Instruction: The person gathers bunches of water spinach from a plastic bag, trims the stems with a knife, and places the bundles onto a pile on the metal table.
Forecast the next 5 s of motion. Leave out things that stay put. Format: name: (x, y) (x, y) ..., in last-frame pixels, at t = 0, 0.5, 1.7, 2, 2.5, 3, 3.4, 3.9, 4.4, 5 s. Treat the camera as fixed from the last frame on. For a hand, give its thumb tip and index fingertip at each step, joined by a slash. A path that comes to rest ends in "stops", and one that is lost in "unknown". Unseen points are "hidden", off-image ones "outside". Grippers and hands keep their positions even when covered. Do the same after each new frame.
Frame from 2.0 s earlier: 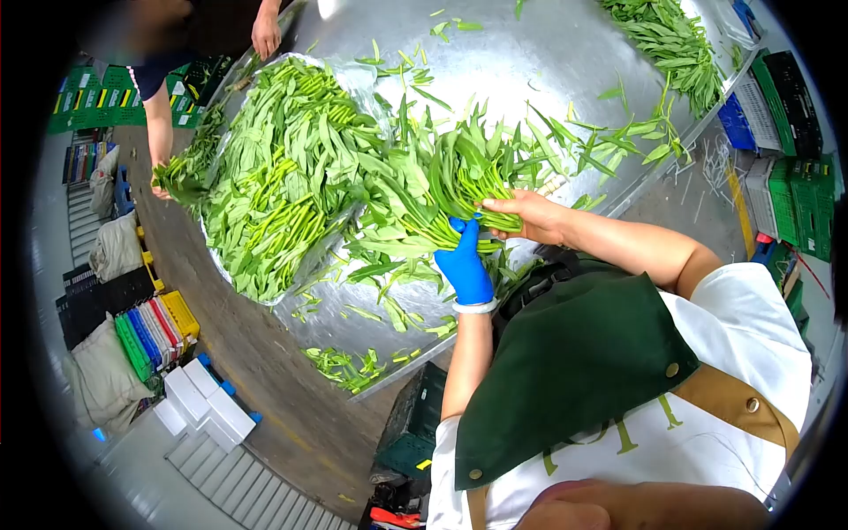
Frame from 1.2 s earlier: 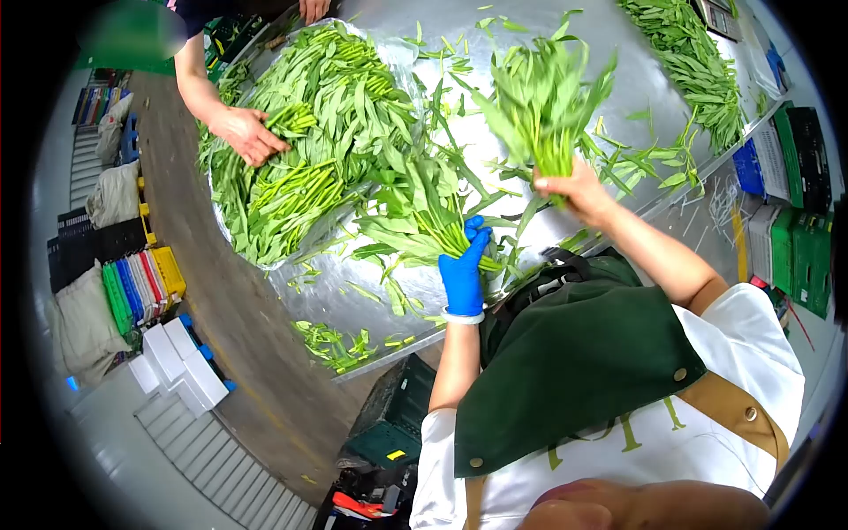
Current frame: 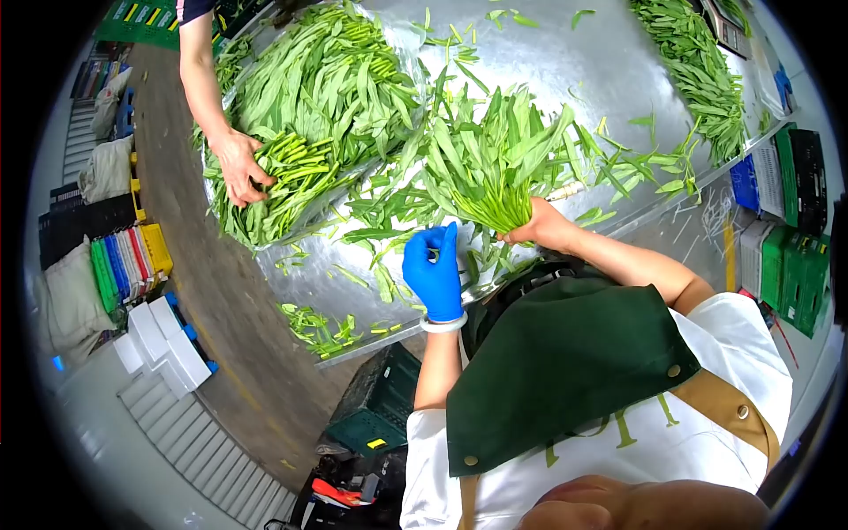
bunch of water spinach: (497, 166) (499, 173) (481, 210) (515, 211) (533, 257) (634, 157) (692, 26) (676, 2) hidden hidden
left hand: (457, 231)/(442, 227) (481, 232)/(481, 222) (361, 232)/(385, 199) (369, 252)/(336, 213) (512, 251)/(528, 214) (627, 150)/(625, 143) (670, 75)/(661, 32) (616, 103)/(618, 73) (476, 179)/(470, 163) (289, 233)/(274, 227)
right hand: (508, 240)/(497, 224) (506, 234)/(499, 218) (546, 270)/(527, 254) (547, 268)/(531, 250) (581, 262)/(577, 273) (646, 153)/(640, 106) (705, 32)/(701, 9) (694, 11)/outside (654, 127)/(642, 119) (543, 178)/(526, 169)

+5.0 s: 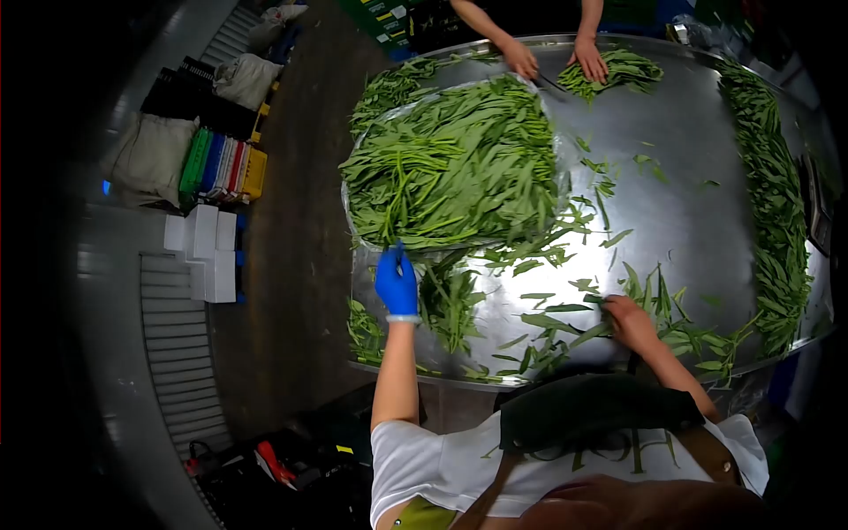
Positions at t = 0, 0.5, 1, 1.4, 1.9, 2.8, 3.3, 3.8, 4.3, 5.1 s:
bunch of water spinach: (404, 223) (383, 225) (382, 243) (342, 166) (396, 154) (378, 289) (523, 348) (524, 361) (524, 372) (554, 375)
knife with pale handle: (591, 299) (591, 299) (591, 299) (591, 299) (591, 299) (591, 299) (617, 339) (572, 344) (593, 345) (650, 341)
left hand: (410, 259)/(400, 247) (444, 252)/(418, 200) (421, 264)/(419, 238) (374, 170)/(382, 148) (406, 164)/(425, 131) (339, 239)/(347, 203) (533, 324)/(539, 315) (532, 336)/(541, 328) (526, 351)/(528, 337) (521, 339)/(533, 327)
right hand: (615, 320)/(607, 308) (457, 242)/(448, 224) (439, 254)/(425, 240) (441, 247)/(423, 224) (470, 266)/(457, 254) (548, 348)/(545, 343) (618, 346)/(618, 340) (583, 359)/(577, 339) (593, 358)/(593, 350) (581, 421)/(562, 370)

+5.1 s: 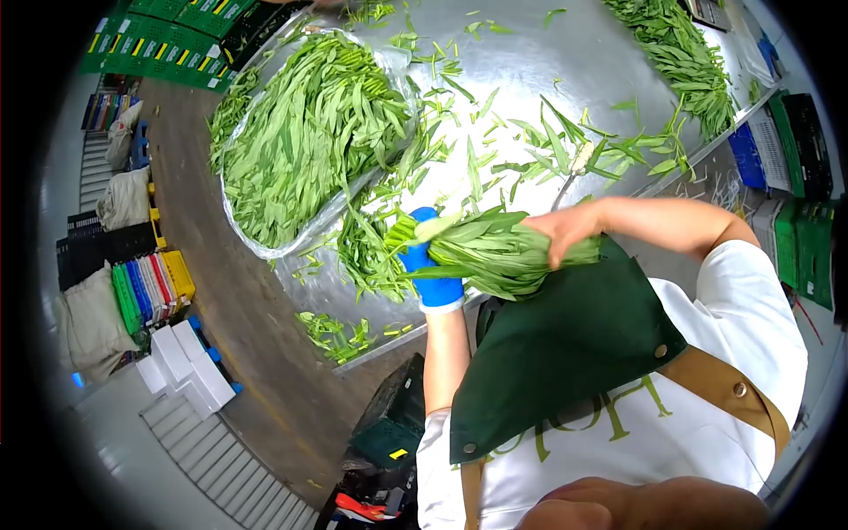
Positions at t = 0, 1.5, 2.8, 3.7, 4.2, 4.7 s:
bunch of water spinach: (488, 249) (505, 210) (504, 220) (502, 207) (526, 203) (513, 203)
left hand: (421, 230)/(429, 214) (421, 228)/(423, 215) (455, 235)/(455, 211) (458, 229)/(449, 210) (467, 229)/(444, 191) (379, 224)/(373, 216)
right hand: (546, 276)/(495, 240) (572, 194)/(515, 173) (570, 212)/(514, 179) (566, 215)/(524, 171) (566, 238)/(531, 198) (550, 237)/(522, 200)

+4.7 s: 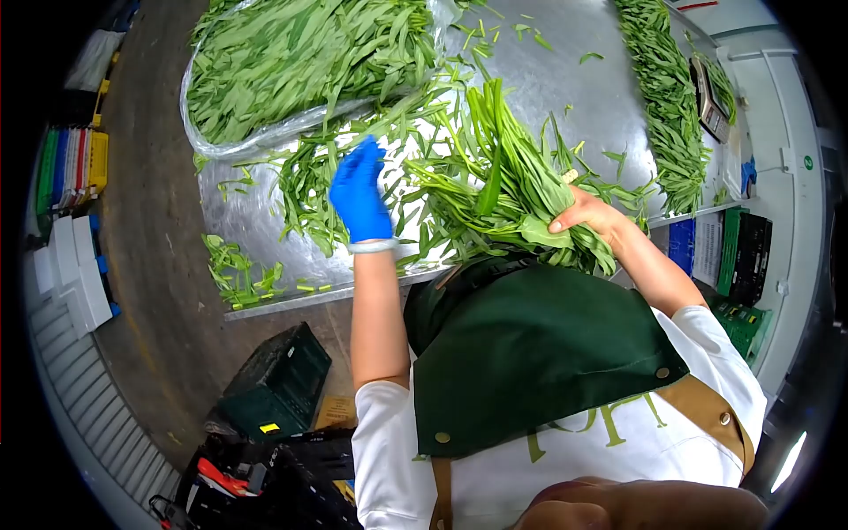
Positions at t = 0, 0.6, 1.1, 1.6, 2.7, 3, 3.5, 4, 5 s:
bunch of water spinach: (523, 185) (528, 200) (524, 197) (552, 187) (542, 197) (550, 172) (463, 190) (464, 191) (454, 184)
left hand: (372, 148)/(367, 137) (361, 160)/(364, 149) (440, 168)/(459, 190) (362, 173)/(379, 179) (315, 148)/(332, 151) (425, 224)/(435, 228) (461, 169)/(448, 136) (438, 135)/(449, 123) (447, 144)/(444, 130)
right hand: (554, 231)/(528, 188) (568, 254)/(538, 207) (563, 254)/(530, 196) (591, 232)/(561, 199) (584, 247)/(550, 203) (587, 232)/(556, 194) (496, 245)/(493, 179) (480, 170)/(481, 145) (551, 94)/(548, 110)

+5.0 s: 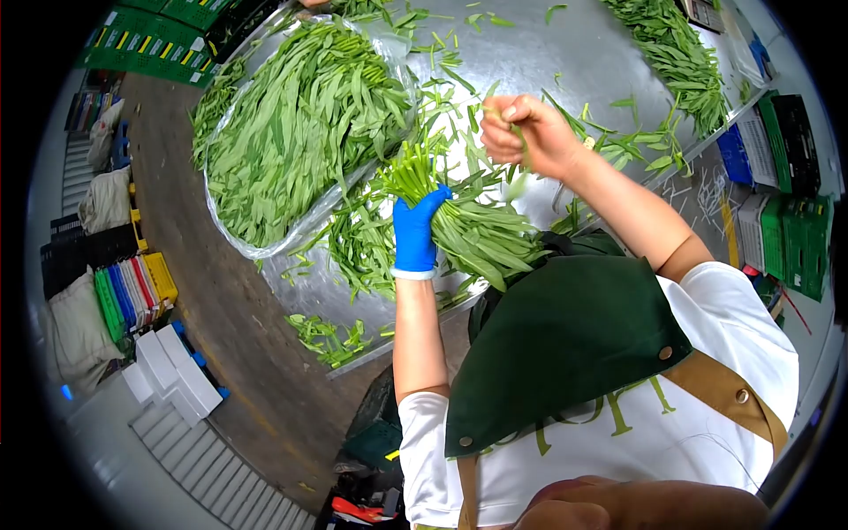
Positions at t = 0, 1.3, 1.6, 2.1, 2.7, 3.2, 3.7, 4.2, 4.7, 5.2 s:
bunch of water spinach: (464, 223) (472, 181) (471, 185) (468, 183) (496, 143) (473, 185) (486, 185) (462, 164) (472, 156) (469, 149)
left hand: (441, 191)/(436, 177) (500, 220)/(503, 210) (493, 225)/(499, 212) (495, 234)/(496, 218) (477, 237)/(472, 216) (484, 234)/(498, 222) (428, 252)/(431, 237) (470, 207)/(467, 199) (433, 217)/(431, 213) (486, 222)/(460, 192)
right hand: (498, 117)/(504, 133) (508, 238)/(511, 221) (514, 227)/(504, 221) (518, 209)/(515, 210) (551, 118)/(546, 126) (500, 237)/(498, 230) (523, 219)/(513, 214) (509, 213)/(506, 206) (531, 213)/(517, 195) (476, 217)/(474, 206)

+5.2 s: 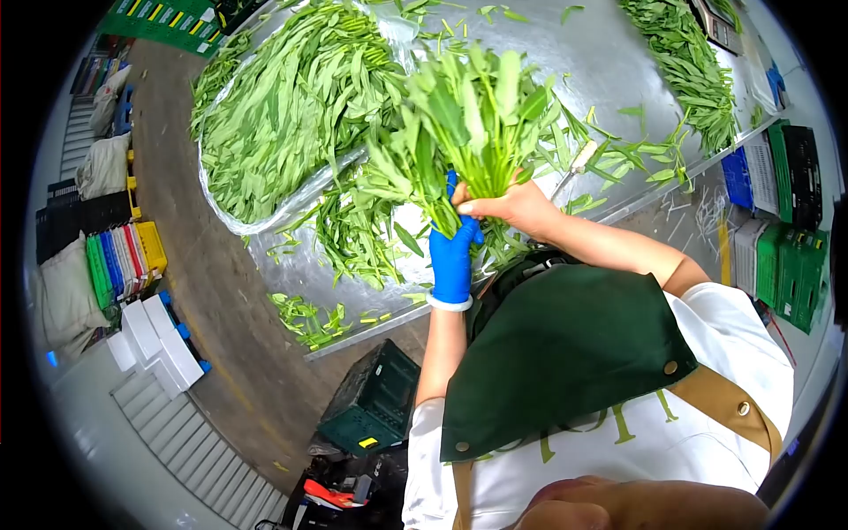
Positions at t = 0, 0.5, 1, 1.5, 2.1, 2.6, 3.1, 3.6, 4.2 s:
bunch of water spinach: (464, 139) (469, 149) (481, 131) (459, 170) (445, 231) (436, 254) (532, 205) (644, 159) (663, 130)
left hand: (474, 216)/(451, 183) (486, 225)/(471, 206) (480, 219)/(469, 196) (463, 209)/(479, 202) (456, 336)/(456, 316) (422, 336)/(427, 316) (385, 215)/(360, 188) (652, 191)/(674, 140) (647, 142)/(639, 121)
right hand: (463, 210)/(463, 199) (469, 211)/(469, 191) (475, 185)/(483, 173) (482, 239)/(474, 224) (521, 228)/(520, 223) (535, 258)/(534, 246) (615, 217)/(616, 207) (663, 199)/(637, 179) (685, 146)/(691, 100)

